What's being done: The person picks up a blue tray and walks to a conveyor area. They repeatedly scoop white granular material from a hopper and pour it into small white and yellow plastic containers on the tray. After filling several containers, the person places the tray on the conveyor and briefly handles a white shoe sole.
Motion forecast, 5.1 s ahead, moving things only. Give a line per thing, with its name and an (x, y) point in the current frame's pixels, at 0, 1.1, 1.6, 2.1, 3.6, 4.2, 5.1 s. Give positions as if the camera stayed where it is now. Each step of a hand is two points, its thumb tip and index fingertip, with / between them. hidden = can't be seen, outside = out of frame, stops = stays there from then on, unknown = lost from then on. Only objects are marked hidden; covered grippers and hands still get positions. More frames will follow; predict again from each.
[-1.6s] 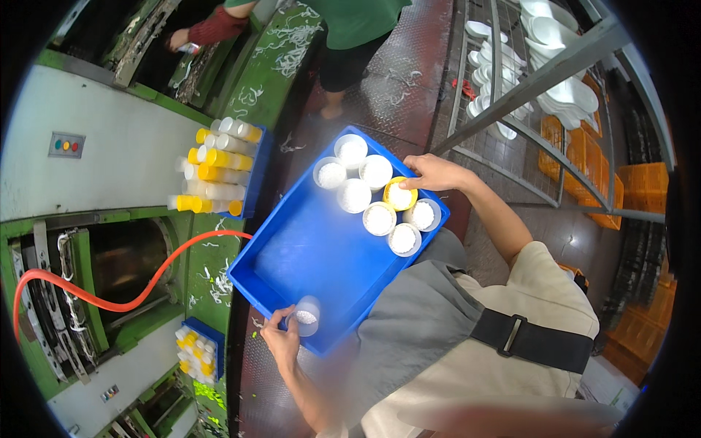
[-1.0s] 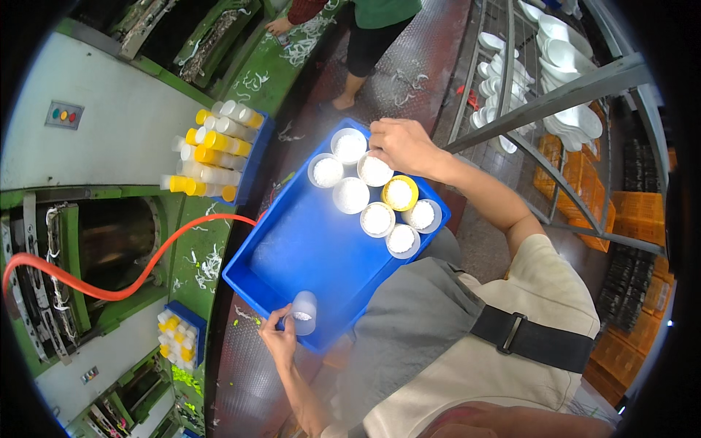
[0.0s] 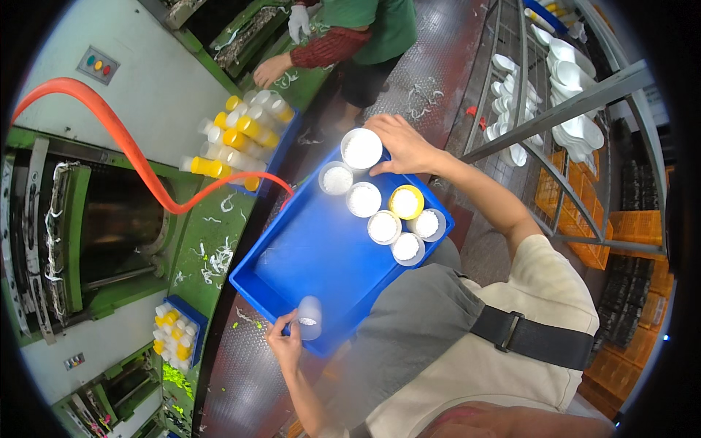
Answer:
blue plastic tray: (337, 245) (333, 227) (336, 235) (334, 247) (218, 282) (217, 240) (218, 238)
clear cup of white granules: (361, 148) (346, 13) hidden hidden hidden hidden hidden
clear cup of white granules: (359, 160) (335, 36) hidden hidden hidden hidden hidden
yellow cup of white granules: (406, 201) (388, 173) (393, 183) (395, 202) (224, 241) (228, 209) (227, 210)
clear cup of white granules: (428, 224) (415, 189) (420, 198) (421, 215) (241, 244) (240, 214) (239, 215)
left hand: (293, 322)/(294, 312) (303, 316)/(301, 305) (306, 323)/(304, 313) (303, 330)/(301, 319) (230, 337)/(227, 332) (214, 282)/(213, 279) (216, 269)/(215, 269)
right hand: (375, 174)/(362, 133) (346, 41)/(360, 6) (354, 167)/(341, 153) (341, 202)/(340, 196) (219, 228)/(220, 221) (226, 198)/(227, 193) (245, 224)/(245, 222)

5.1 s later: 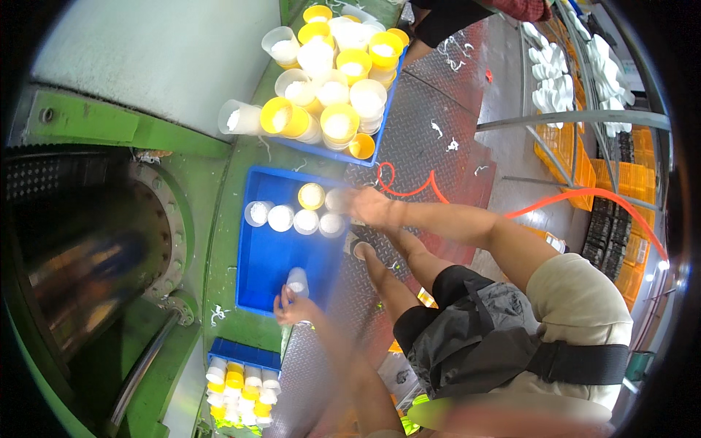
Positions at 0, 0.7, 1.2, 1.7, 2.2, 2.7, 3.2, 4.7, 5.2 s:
translucent plastic cup: hidden hidden hidden hidden hidden (434, 95) (385, 209) (396, 258) (395, 255)
left hand: (286, 289)/(283, 288) (281, 252)/(268, 246) (296, 202)/(284, 203) unknown
right hand: (351, 213)/(347, 209) (346, 215)/(347, 211) (359, 212)/(354, 205) (415, 121)/(411, 112) (390, 84)/(382, 80) (460, 112)/(448, 102) (420, 179)/(404, 166) (288, 55)/(286, 57) (287, 54)/(285, 56)

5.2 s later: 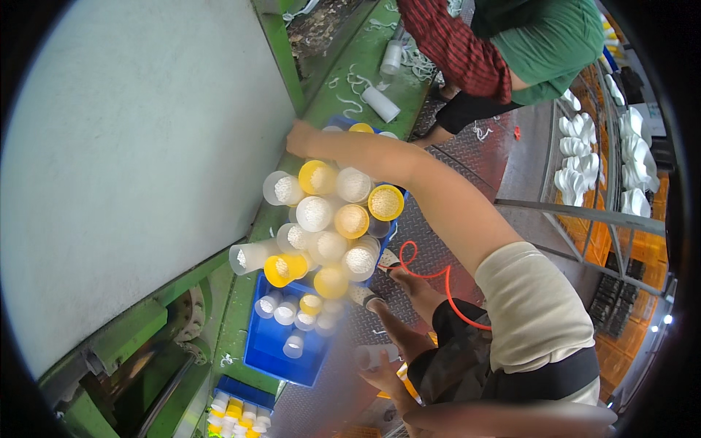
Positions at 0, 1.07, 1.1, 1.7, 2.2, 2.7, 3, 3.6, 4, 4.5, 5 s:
translucent plastic cup: (375, 358) (368, 189) (367, 187) (373, 196) (373, 190) (368, 196) (368, 194) (443, 167) (448, 219) (446, 245) (429, 121)
short stack of translucent cups: hidden (319, 146) (319, 146) (317, 142) (367, 137) (375, 169) (378, 177) (463, 159) (465, 212) (464, 238) (444, 130)
left hand: (385, 351)/(359, 356) (383, 214)/(349, 179) (384, 208)/(353, 175) (385, 211)/(353, 182) (386, 206)/(351, 176) (387, 205)/(352, 172) (390, 207)/(353, 174) (369, 199)/(359, 185) (364, 199)/(357, 188) (358, 196)/(356, 188) (357, 208)/(353, 200)
right hand: (301, 152)/(300, 152) (306, 128)/(299, 132) (307, 128)/(300, 132) (318, 127)/(313, 127) (398, 118)/(400, 109) (383, 145)/(380, 144) (381, 194)/(370, 153) (468, 159)/(481, 147) (474, 208)/(479, 202) (469, 235)/(477, 224) (449, 126)/(453, 135)

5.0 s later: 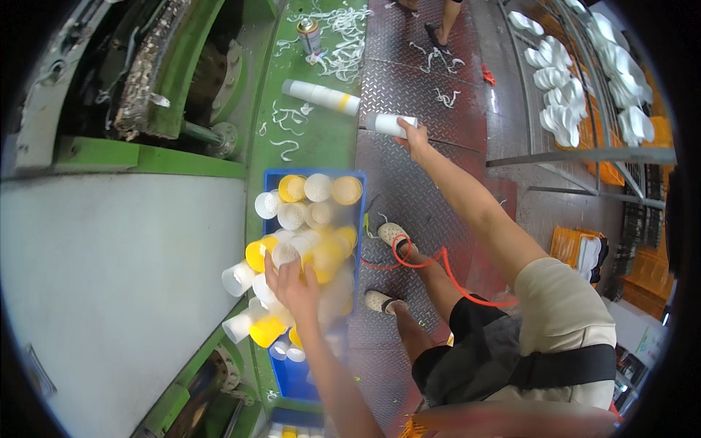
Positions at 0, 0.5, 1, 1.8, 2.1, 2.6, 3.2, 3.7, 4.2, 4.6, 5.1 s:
yellow cup of white granules: (312, 342) (312, 342) (312, 342) (312, 342) (312, 342) (310, 342) (320, 354) (400, 173) (271, 159) (267, 175) (264, 169)
clear cup of white granules: hidden hidden hidden (334, 340) (334, 340) hidden hidden (429, 190) (293, 151) (288, 157) (285, 154)
short stack of translucent cups: (393, 125) (384, 116) (369, 110) hidden hidden hidden hidden hidden hidden hidden hidden
long white cup stack with yellow band: (322, 96) (325, 98) (329, 96) (315, 84) stops
left hand: (305, 265)/(299, 258) (306, 268)/(301, 263) (308, 265)/(303, 260) (307, 250)/(304, 239) (308, 243)/(305, 231) (307, 246)/(303, 236) (309, 250)/(301, 242) (308, 255)/(301, 246) (308, 258)/(303, 252) stops
right hand: (395, 120)/(406, 124) (386, 110)/(400, 118) (380, 106)/(376, 111) (377, 340)/(366, 338) (336, 338)/(328, 337) (337, 339)/(333, 336) (348, 350)/(343, 347) (430, 182)/(419, 178) (287, 139)/(279, 150) (280, 156)/(278, 154) (278, 153)/(274, 157)

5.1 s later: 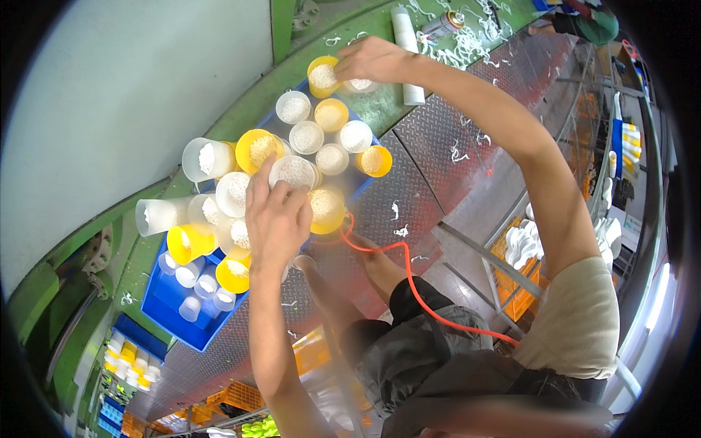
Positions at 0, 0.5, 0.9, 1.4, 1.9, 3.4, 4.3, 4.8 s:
yellow cup of white granules: (324, 76) (373, 87) stops
clear cup of white granules: (359, 83) (387, 106) (382, 114) hidden hidden hidden (385, 110) (385, 110)
yellow-topped stack of filled cups: (331, 114) (331, 114) (331, 114) (331, 114) (331, 114) (325, 109) (309, 93) (309, 93)
white stack of filled cups: (355, 136) (355, 136) (355, 136) (355, 136) (355, 136) (348, 134) (335, 112) (335, 112)
yellow-topped stack of filled cups: (375, 161) (375, 161) (375, 161) (375, 161) (375, 161) (375, 161) (374, 160) (355, 138)
right hand: (353, 76)/(345, 75) (391, 95)/(384, 94) (387, 104)/(382, 102) (347, 121)/(342, 112) (300, 102)/(304, 94) (344, 121)/(347, 121) (379, 153)/(379, 149) (356, 127)/(360, 122)

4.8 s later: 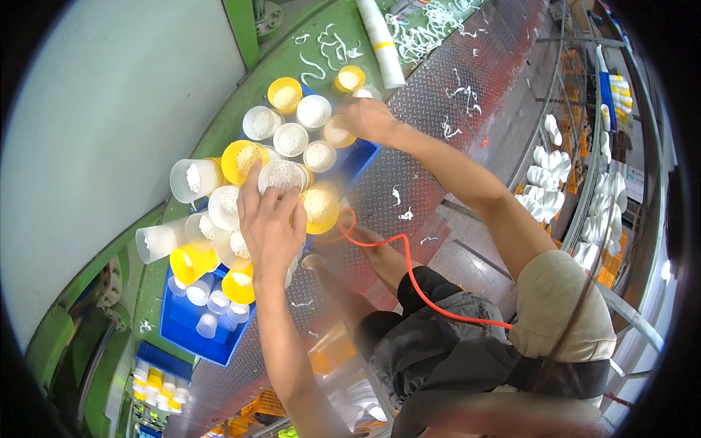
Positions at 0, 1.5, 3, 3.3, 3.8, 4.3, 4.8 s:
yellow cup of white granules: (349, 79) (360, 151) (343, 123) stops
right hand: (339, 120)/(342, 114) (369, 143)/(371, 138) (314, 149)/(303, 146) (310, 147)/(309, 146) (301, 149)/(301, 151) (300, 149)/(301, 148) (300, 145)/(298, 145)

